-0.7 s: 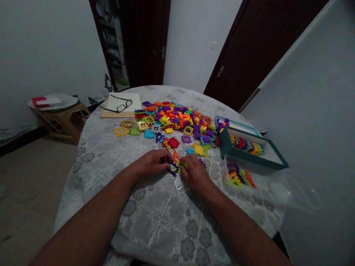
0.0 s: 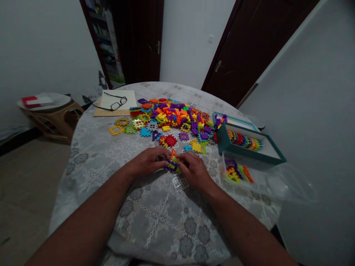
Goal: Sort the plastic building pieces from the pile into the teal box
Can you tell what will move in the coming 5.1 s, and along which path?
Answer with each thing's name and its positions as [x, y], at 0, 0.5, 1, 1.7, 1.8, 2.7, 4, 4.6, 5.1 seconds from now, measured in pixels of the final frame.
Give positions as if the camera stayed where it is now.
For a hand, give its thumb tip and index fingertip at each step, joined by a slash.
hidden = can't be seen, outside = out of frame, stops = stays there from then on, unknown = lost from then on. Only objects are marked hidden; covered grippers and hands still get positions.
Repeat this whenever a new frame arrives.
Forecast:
purple square frame piece: hidden hidden [195, 161] [173, 159] [172, 160] [171, 161] [172, 163] stops
light blue square piece: [187, 148] [187, 148] [187, 148] [187, 148] [187, 148] [189, 149] [174, 162] stops
right hand: [179, 163]/[175, 160] [190, 161]/[188, 157] [197, 167]/[197, 160] [178, 161]/[174, 167] [176, 162]/[170, 164] [195, 152]/[192, 150] [187, 160]/[186, 156] [191, 154]/[189, 152] [196, 150]/[197, 148]

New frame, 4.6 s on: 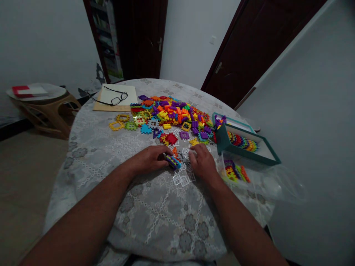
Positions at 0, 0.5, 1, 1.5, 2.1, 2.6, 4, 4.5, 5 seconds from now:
yellow square piece: [195, 143] [194, 144] [178, 158] [176, 159] [175, 158] [176, 155] hidden hidden hidden
left hand: [168, 165]/[174, 157] [168, 164]/[173, 157] [167, 164]/[174, 152] [169, 164]/[176, 156] [169, 163]/[176, 156] [170, 161]/[177, 158] [171, 158]/[174, 154] stops
right hand: [191, 152]/[189, 150] [197, 149]/[197, 147] [183, 161]/[183, 163] [183, 161]/[180, 163] [178, 164]/[176, 161] [174, 164]/[172, 158] unknown

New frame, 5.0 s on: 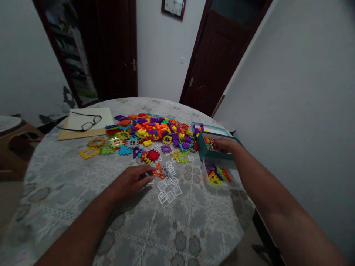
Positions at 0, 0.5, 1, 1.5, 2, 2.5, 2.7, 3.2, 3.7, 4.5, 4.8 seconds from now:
lime green square frame piece: [183, 157] [178, 157] [175, 160] [174, 160] [146, 164] [142, 168] [144, 168] [143, 170] [145, 171] stops
red square piece: [153, 154] [153, 154] [153, 154] [153, 154] [153, 155] [154, 156] [148, 159] [144, 164] [144, 168] [154, 166] [151, 167]
yellow window square piece: [146, 157] [146, 157] [146, 157] [146, 157] [146, 157] [146, 157] [146, 157] [145, 158] [144, 160] [150, 167] [146, 167]
left hand: [152, 177]/[156, 172] [145, 167]/[148, 165] [141, 166]/[145, 163] [141, 166]/[145, 164] [140, 166]/[145, 159] [136, 167]/[141, 167] [137, 169]/[143, 164] [137, 170]/[145, 164] [140, 171]/[145, 169] [142, 175]/[141, 175] [140, 171]/[141, 171]
right hand: [210, 143]/[212, 146] [179, 160]/[178, 156] [174, 168]/[172, 165] [177, 154]/[173, 156] [148, 156]/[145, 158] [159, 153]/[156, 149] [152, 158]/[150, 153] [144, 162]/[138, 162] [149, 156]/[144, 155] [156, 159]/[156, 160] [155, 171]/[152, 168]

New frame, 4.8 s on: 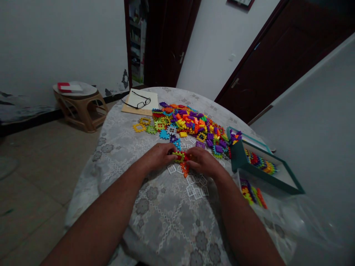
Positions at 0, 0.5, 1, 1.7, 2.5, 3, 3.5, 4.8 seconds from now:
light purple square piece: [200, 146] [200, 146] [200, 146] [197, 152] [194, 151] [183, 152] [180, 152] [181, 153]
right hand: [188, 161]/[185, 158] [192, 151]/[189, 151] [185, 157]/[182, 157] [197, 152]/[200, 155] [197, 148]/[197, 146] [189, 153]/[186, 151] [187, 154]/[182, 152] [180, 159]/[179, 152]

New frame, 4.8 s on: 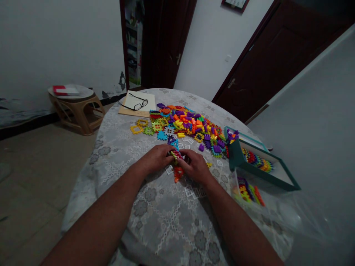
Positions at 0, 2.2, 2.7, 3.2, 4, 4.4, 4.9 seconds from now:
orange triangle piece: [178, 174] [178, 174] [178, 174] [178, 174] [178, 174] [183, 170] [179, 189]
left hand: [173, 157]/[178, 155] [179, 154]/[177, 152] [178, 155]/[177, 153] [166, 140]/[167, 141] [176, 168]/[176, 158] [181, 178]/[181, 166] [176, 176]/[180, 173]
right hand: [178, 159]/[177, 153] [249, 160]/[249, 160] [248, 159]/[249, 161] [257, 159]/[258, 162] [197, 195]/[192, 183] [198, 194]/[193, 183] [197, 191]/[193, 186]

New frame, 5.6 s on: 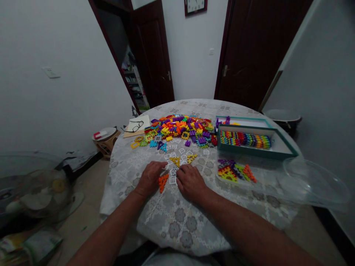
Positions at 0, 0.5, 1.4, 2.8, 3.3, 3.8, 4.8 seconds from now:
orange triangle piece: [163, 182] [163, 182] [167, 180] [167, 169] [178, 168] [168, 153] [161, 161]
gray triangle piece: hidden hidden hidden [188, 172] [187, 162] [179, 161] [181, 158]
left hand: [163, 172]/[168, 166] [163, 176]/[169, 174] [161, 176]/[166, 177] [165, 171]/[166, 172] [177, 169]/[176, 172] [165, 156]/[168, 156] [160, 162]/[158, 168]
right hand: [177, 180]/[178, 177] [179, 179]/[178, 175] [171, 199]/[171, 201] [193, 176]/[187, 173] [189, 162]/[187, 161] [183, 163]/[180, 162] [183, 160]/[183, 151]

